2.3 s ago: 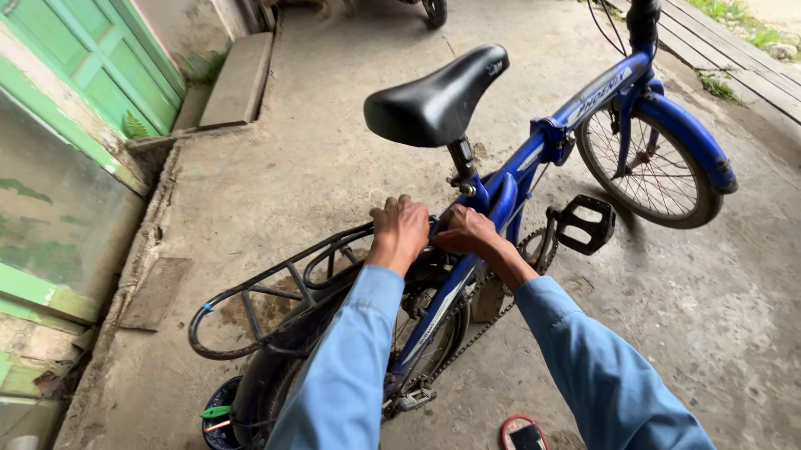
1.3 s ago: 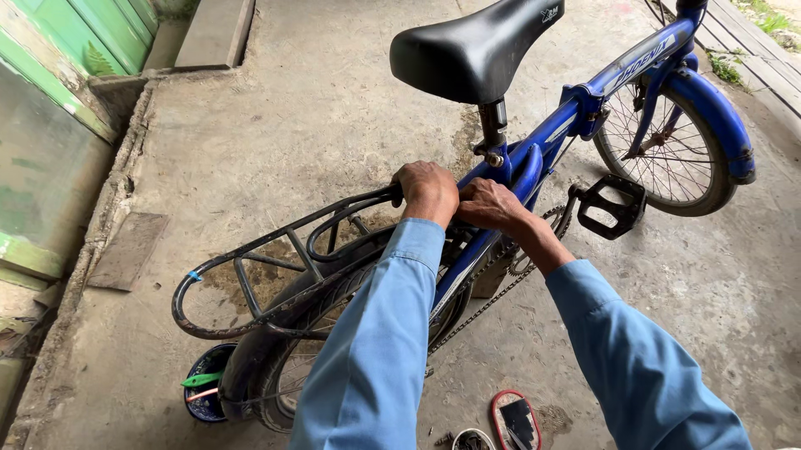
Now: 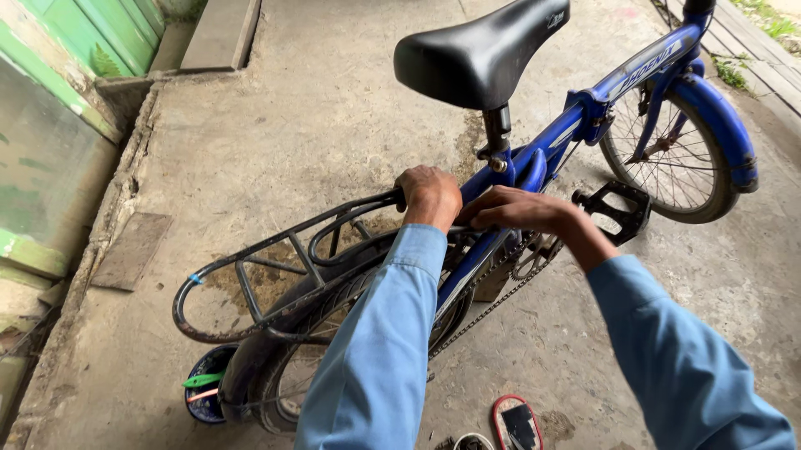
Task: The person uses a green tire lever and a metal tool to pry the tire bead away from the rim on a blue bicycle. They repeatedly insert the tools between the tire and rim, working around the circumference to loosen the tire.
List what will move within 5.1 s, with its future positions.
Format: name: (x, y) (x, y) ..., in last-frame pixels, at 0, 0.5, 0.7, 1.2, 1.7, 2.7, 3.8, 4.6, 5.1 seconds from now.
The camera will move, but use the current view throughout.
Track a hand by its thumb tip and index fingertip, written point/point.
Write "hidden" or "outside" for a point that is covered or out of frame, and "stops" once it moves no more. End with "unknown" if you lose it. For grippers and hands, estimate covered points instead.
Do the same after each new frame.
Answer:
left hand: (447, 207)/(435, 205) (448, 206)/(434, 204) (446, 209)/(434, 205) (446, 211)/(433, 204) (446, 207)/(433, 206) (446, 209)/(434, 212) (451, 195)/(442, 201) (456, 195)/(447, 198) (455, 198)/(452, 197)
right hand: (469, 229)/(455, 221) (470, 244)/(462, 230) (465, 243)/(457, 230) (462, 245)/(460, 213) (468, 257)/(448, 202) (466, 259)/(472, 222) (471, 253)/(473, 213) (465, 257)/(461, 217) (465, 253)/(460, 218)

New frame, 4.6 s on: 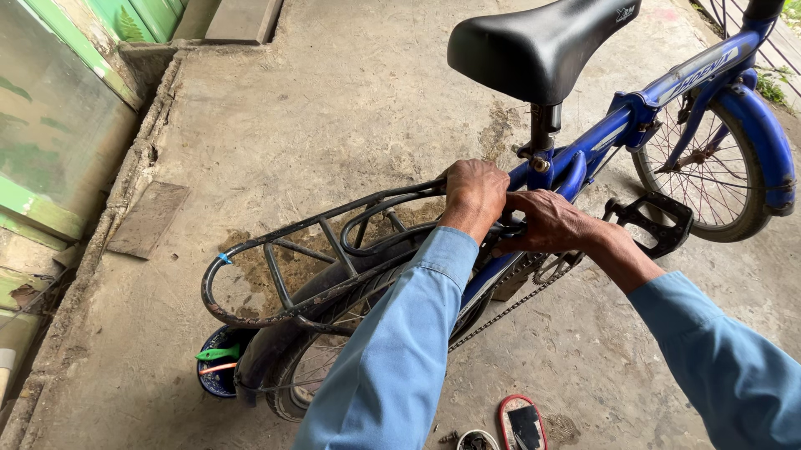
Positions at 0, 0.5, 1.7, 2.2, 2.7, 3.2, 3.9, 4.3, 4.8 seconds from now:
left hand: (488, 191)/(478, 193) (487, 193)/(483, 192) (476, 187)/(480, 196) (509, 295)/(497, 273) (515, 297)/(500, 259) (503, 296)/(481, 258) (502, 274)/(458, 204) (504, 266)/(461, 209) (490, 267)/(464, 212)
right hand: (495, 255)/(493, 213) (495, 251)/(492, 215) (501, 251)/(495, 223) stops

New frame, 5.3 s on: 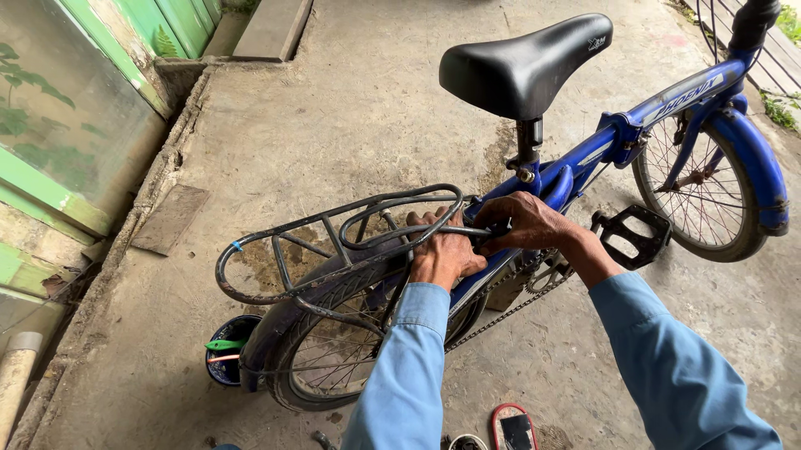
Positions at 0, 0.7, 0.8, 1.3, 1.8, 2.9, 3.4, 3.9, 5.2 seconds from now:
blue folding bicycle: (522, 216) (516, 217) (516, 213) (517, 214) (521, 220) (521, 218) (521, 221) (521, 216) (513, 241)
left hand: (470, 267)/(452, 222) (484, 263)/(452, 201) (479, 265)/(449, 206) (471, 267)/(449, 219) (472, 268)/(449, 214) (474, 267)/(447, 220) (480, 272)/(448, 220) (472, 269)/(450, 220) (389, 438)/(389, 429)
right hand: (486, 251)/(475, 225) (482, 207)/(475, 186) (476, 205)/(467, 178) (469, 207)/(461, 202) (476, 203)/(457, 202) (477, 222)/(486, 224) (464, 218)/(477, 218) (485, 266)/(485, 230) (441, 420)/(439, 414)

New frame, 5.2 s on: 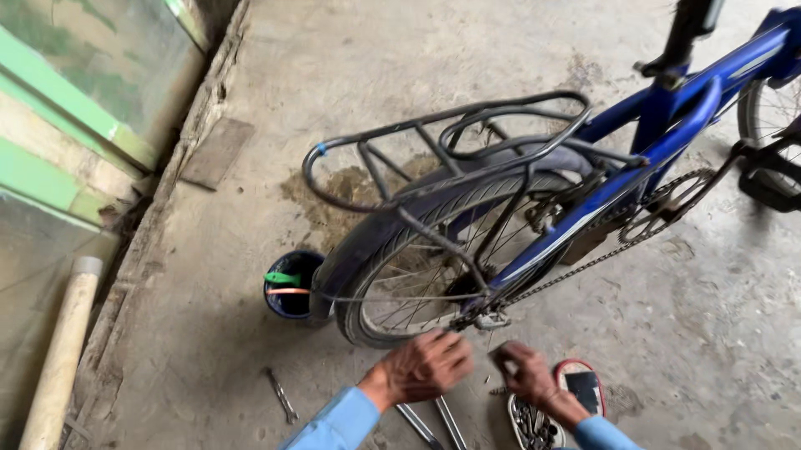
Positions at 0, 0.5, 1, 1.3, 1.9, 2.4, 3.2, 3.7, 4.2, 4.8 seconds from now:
flat metal tire lever: (451, 425) (451, 425) (451, 425) (451, 425) (451, 425) (451, 425) (451, 425) (415, 445) (391, 425) (390, 408)
left hand: (462, 369)/(461, 360) (377, 365)/(382, 338) (378, 353)/(351, 340) (374, 339)/(362, 332) (357, 327)/(345, 317) (374, 331)/(361, 338) (357, 357)/(367, 329) (385, 375)/(390, 355) (391, 342)/(383, 331) (389, 338)/(384, 327)
right hand: (498, 360)/(497, 355) (414, 372)/(408, 340) (543, 316)/(551, 313) (546, 248)/(567, 232) (536, 254)/(550, 258) (550, 242)/(570, 226) (427, 385)/(436, 372) (438, 414)/(446, 413) (416, 401)/(417, 411) (402, 388)/(404, 399)

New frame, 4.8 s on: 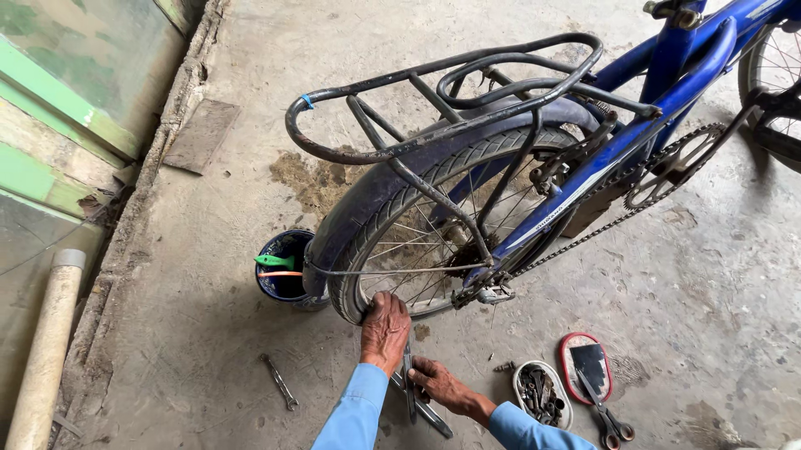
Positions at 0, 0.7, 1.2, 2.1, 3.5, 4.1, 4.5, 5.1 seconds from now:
flat metal tire lever: (408, 373) (397, 371) (413, 371) (452, 355) (472, 379) (490, 368) (540, 317) (512, 305)
left hand: (393, 318)/(387, 307) (393, 318)/(387, 309) (396, 323)/(386, 309) (381, 331)/(385, 305) (383, 329)/(386, 313) (380, 324)/(361, 313) (376, 321)/(366, 316) (376, 314)/(365, 309)
right hand: (408, 370)/(409, 381) (399, 363)/(390, 364) (413, 356)/(412, 361) (454, 334)/(439, 318) (466, 347)/(466, 341) (494, 324)/(486, 330) (533, 278)/(531, 275) (513, 264)/(519, 278)

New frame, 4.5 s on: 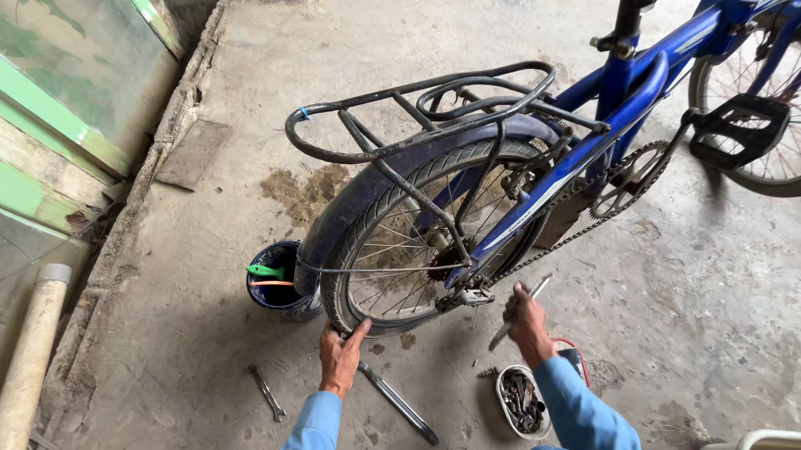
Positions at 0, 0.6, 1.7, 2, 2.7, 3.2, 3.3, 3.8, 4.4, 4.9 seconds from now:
blue folding bicycle: (581, 143) (584, 144) (583, 145) (585, 147) (590, 147) (592, 147) (592, 146) (597, 146) (591, 146) (585, 146)
flat metal tire lever: (519, 312) (496, 312) (443, 376) (443, 370) (431, 371) (428, 370) (427, 370) (437, 372) (456, 362) (436, 399)
left hand: (367, 324)/(357, 321) (367, 317)/(357, 313) (410, 329)/(402, 303) (399, 328)/(395, 313) (407, 329)/(399, 308) (408, 328)/(400, 309) (409, 330)/(401, 307) (411, 334)/(402, 303) (391, 338)/(399, 308) (386, 344)/(391, 321)
right hand: (518, 287)/(516, 283) (499, 273)/(505, 288) (436, 354)/(430, 359) (436, 349)/(430, 357) (426, 350)/(420, 355) (423, 350)/(417, 360) (422, 349)/(416, 359) (423, 347)/(420, 353) (445, 353)/(441, 358) (444, 344)/(445, 322)

